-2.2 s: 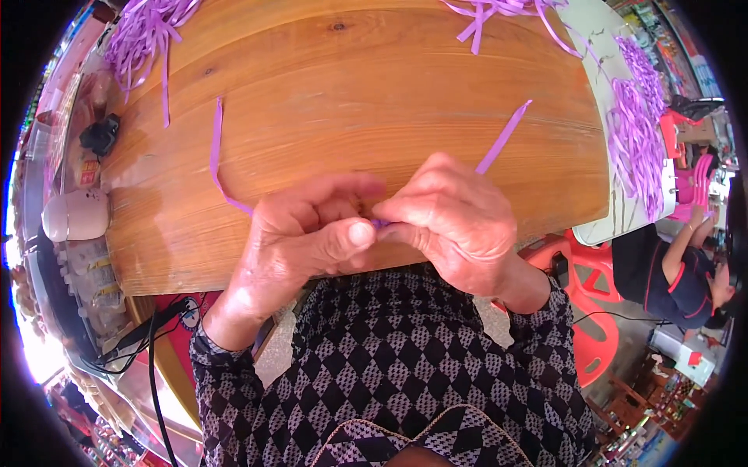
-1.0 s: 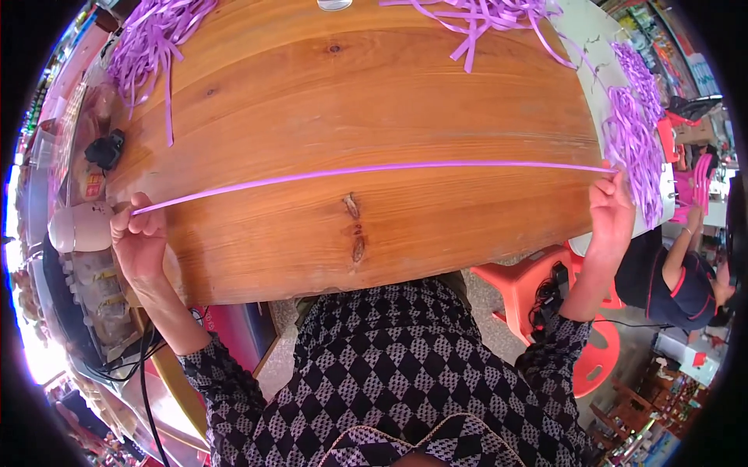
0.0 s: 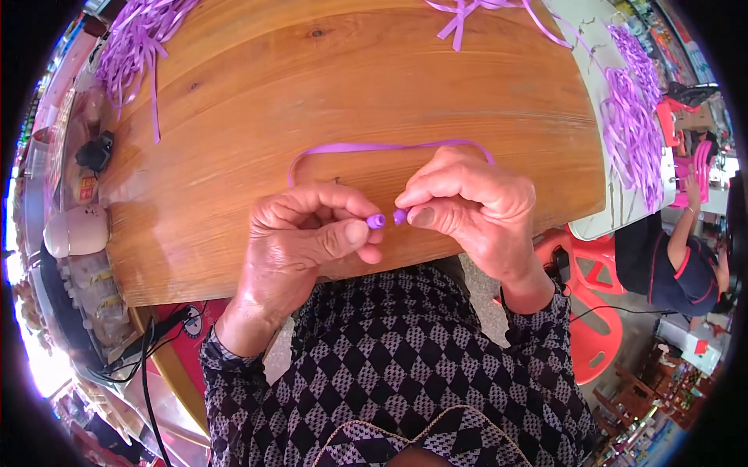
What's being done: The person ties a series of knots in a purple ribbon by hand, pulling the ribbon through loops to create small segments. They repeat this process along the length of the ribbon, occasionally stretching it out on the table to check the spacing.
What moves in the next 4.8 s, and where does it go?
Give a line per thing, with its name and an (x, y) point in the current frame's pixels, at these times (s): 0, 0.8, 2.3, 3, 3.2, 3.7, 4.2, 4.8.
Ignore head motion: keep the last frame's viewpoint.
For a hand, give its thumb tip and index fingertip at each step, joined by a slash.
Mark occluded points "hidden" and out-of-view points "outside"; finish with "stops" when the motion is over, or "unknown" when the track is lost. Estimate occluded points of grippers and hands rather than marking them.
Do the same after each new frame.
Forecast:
purple ribbon with clasp: (386, 147) (385, 143) (381, 140) (382, 138) (380, 137) (383, 139) (471, 160) hidden
left hand: (364, 225)/(369, 207) (373, 221)/(377, 209) (377, 223)/(376, 219) (377, 232)/(373, 211) (380, 233)/(376, 217) (387, 239)/(381, 226) (332, 206)/(317, 160) (366, 195)/(359, 161)
right hand: (407, 221)/(408, 202) (395, 221)/(404, 205) (386, 226)/(400, 221) (393, 227)/(405, 211) (393, 231)/(404, 214) (390, 237)/(401, 226) (603, 123)/(605, 108) (492, 40)/(500, 44)

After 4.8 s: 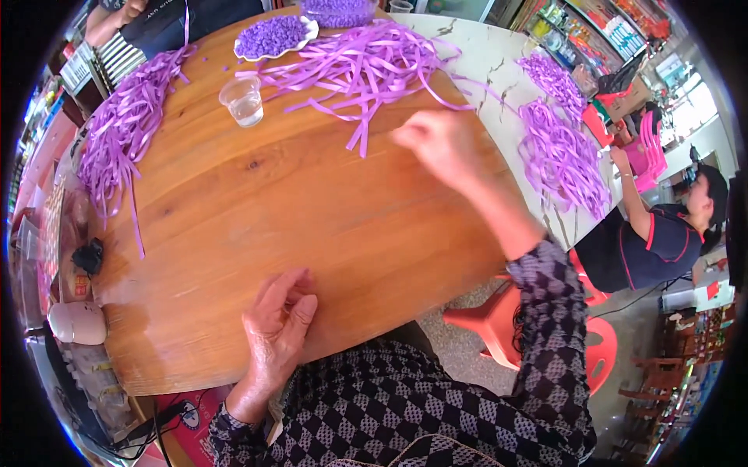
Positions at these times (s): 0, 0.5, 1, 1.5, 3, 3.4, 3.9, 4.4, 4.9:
purple ribbon with clasp: hidden (363, 193) (335, 271) (319, 314) (320, 311) (323, 307) (323, 311) (312, 312) (319, 306)
left hand: (313, 298)/(304, 272) (320, 318)/(303, 283) (298, 304)/(301, 292) (331, 317)/(332, 311) (311, 308)/(317, 312) (319, 309)/(322, 307) (286, 313)/(276, 285) (288, 315)/(279, 266) (312, 316)/(313, 306)
right hand: (402, 135)/(411, 136) (349, 305)/(352, 298) (378, 244)/(383, 243) (334, 300)/(327, 294) (335, 318)/(331, 309) (336, 313)/(335, 307) (346, 316)/(353, 310) (339, 319)/(344, 316) (336, 310)/(338, 304)

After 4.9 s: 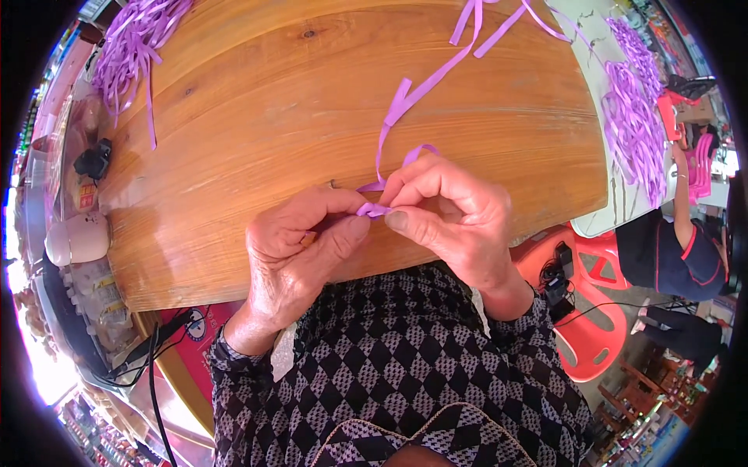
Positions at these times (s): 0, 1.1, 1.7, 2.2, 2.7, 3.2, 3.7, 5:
purple ribbon with clasp: (372, 209) (376, 215) (377, 222) (377, 223) (392, 233) (390, 235) (388, 228) (387, 228)
left hand: (361, 220)/(363, 207) (370, 225)/(371, 210) (376, 226)/(370, 215) (373, 226)/(368, 217) (370, 230)/(374, 232) (364, 246)/(369, 239) (374, 225)/(373, 222) (374, 220)/(373, 224)
right hand: (394, 216)/(398, 209) (394, 220)/(405, 215) (391, 219)/(400, 215) (381, 246)/(391, 192) (384, 243)/(386, 217) (384, 247)/(393, 226) (385, 238)/(385, 214) (387, 235)/(394, 197)

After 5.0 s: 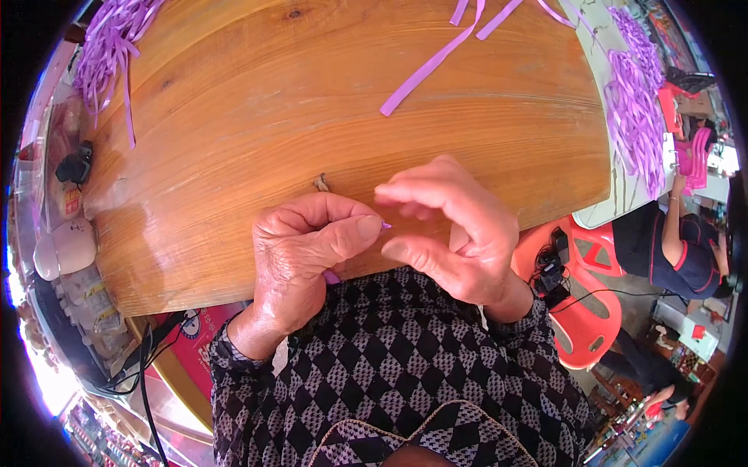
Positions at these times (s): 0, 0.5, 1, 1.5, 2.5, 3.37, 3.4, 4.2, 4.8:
purple ribbon with clasp: (385, 226) (378, 246) (381, 234) (389, 291) (354, 241) (365, 205) (352, 204) (367, 224) (343, 214)
left hand: (370, 219)/(368, 222) (371, 236)/(365, 245) (360, 228)/(353, 232) (370, 281)/(362, 280) (79, 192)/(91, 188) (350, 215)/(353, 215) (330, 215)/(336, 222) (366, 210)/(373, 210) (363, 217)/(353, 195)
right hand: (385, 236)/(393, 194) (392, 250)/(400, 239) (389, 269)/(396, 219) (404, 304)/(419, 284) (477, 254)/(473, 237) (446, 179)/(446, 179) (457, 172)/(456, 175) (394, 214)/(398, 204) (379, 208)/(386, 196)

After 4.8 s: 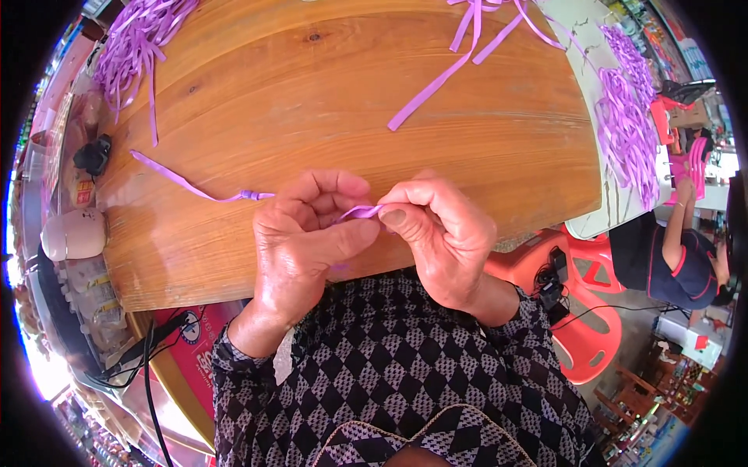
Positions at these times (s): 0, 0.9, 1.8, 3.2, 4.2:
purple ribbon with clasp: (354, 212) (293, 198) (294, 200) (281, 209) (302, 229)
left hand: (372, 215)/(363, 197) (368, 227)/(365, 228) (364, 224)/(365, 219) (376, 239)/(373, 220) (352, 215)/(353, 161)
right hand: (386, 208)/(392, 197) (380, 223)/(384, 189) (385, 233)/(381, 221) (420, 217)/(415, 209) (423, 216)/(418, 206)

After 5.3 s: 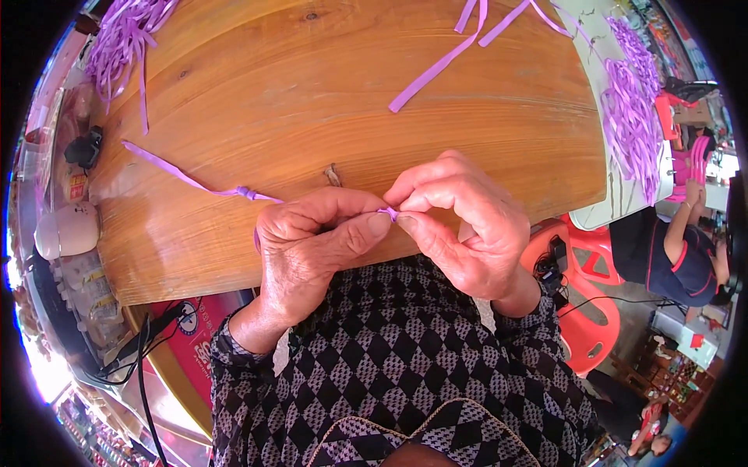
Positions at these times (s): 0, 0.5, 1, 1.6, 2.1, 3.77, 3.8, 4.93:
purple ribbon with clasp: (275, 200) (273, 199) (265, 193) (275, 193) (275, 196) (334, 195) (324, 192) (367, 123)
left hand: (379, 216)/(379, 209) (387, 226)/(387, 221) (385, 210)/(385, 208) (375, 220)/(375, 221) (371, 235)/(368, 236) (283, 211)/(278, 167) (264, 207)/(258, 165) (123, 191)/(136, 218)
right hand: (410, 209)/(413, 204) (411, 215)/(408, 215) (394, 220)/(400, 193) (391, 235)/(400, 209) (405, 243)/(407, 232) (529, 151)/(520, 144) (538, 139)/(530, 132) (581, 129)/(579, 123)

